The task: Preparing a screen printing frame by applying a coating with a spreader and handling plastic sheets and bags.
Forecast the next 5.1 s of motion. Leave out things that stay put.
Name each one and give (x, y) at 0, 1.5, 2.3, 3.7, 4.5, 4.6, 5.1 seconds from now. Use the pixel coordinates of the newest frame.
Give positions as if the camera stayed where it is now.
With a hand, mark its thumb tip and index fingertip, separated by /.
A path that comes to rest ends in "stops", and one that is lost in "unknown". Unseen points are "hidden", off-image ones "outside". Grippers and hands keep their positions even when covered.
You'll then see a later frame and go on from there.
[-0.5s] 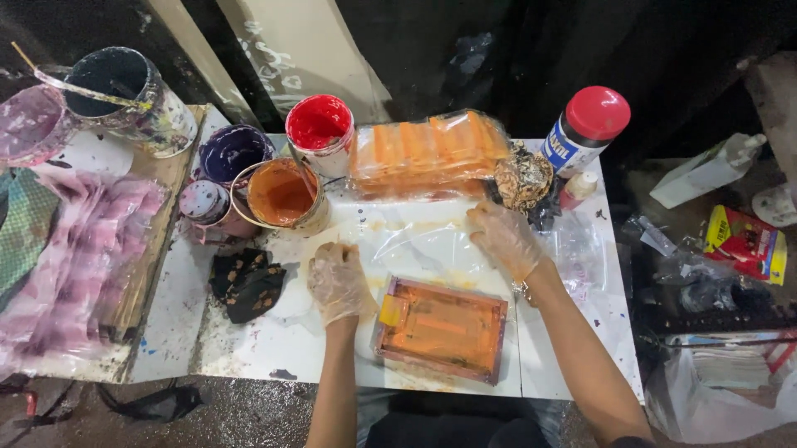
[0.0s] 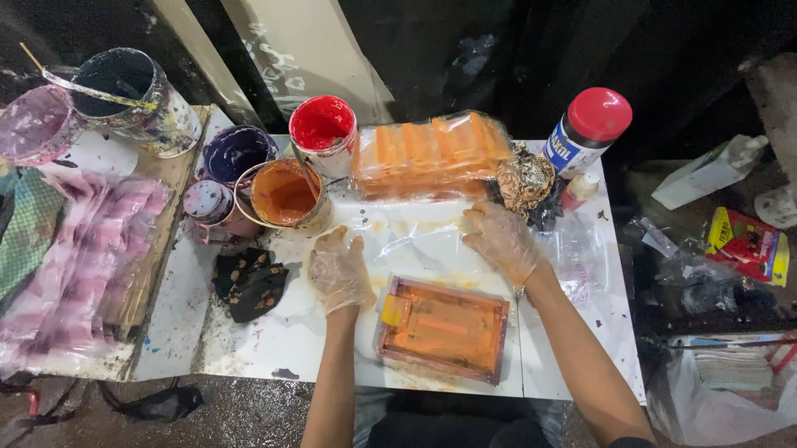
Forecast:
orange-stained screen printing frame: (442, 330) (444, 329) (443, 282) (407, 188) (371, 254) (368, 254) (362, 254)
small yellow spreader: (394, 310) (394, 310) (394, 310) (422, 147) (378, 216) (373, 217) (399, 207)
clear plastic sheet: (413, 231) (425, 252) (383, 254) (395, 272) stops
left hand: (357, 240)/(344, 234) (333, 249)/(335, 246) (329, 245)/(333, 241) (368, 181)/(346, 156) (350, 230)/(336, 223) (348, 235)/(335, 229) (346, 245)/(333, 234)
right hand: (462, 239)/(464, 220) (443, 296)/(442, 293) (458, 253)/(461, 256) (422, 161)/(425, 148) (366, 223)/(372, 212) (362, 225)/(366, 214) (392, 207)/(397, 200)

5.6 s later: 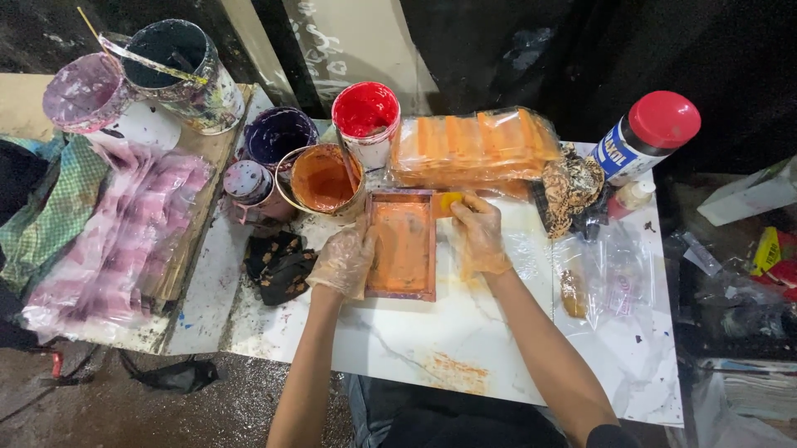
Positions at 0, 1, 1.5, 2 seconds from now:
small yellow spreader: (450, 202) (410, 204) (393, 254) (390, 212)
left hand: (381, 234)/(368, 218) (373, 238)/(365, 247) stops
right hand: (445, 199)/(451, 199) (408, 208)/(410, 204) (403, 264)/(402, 269) (393, 215)/(398, 225)

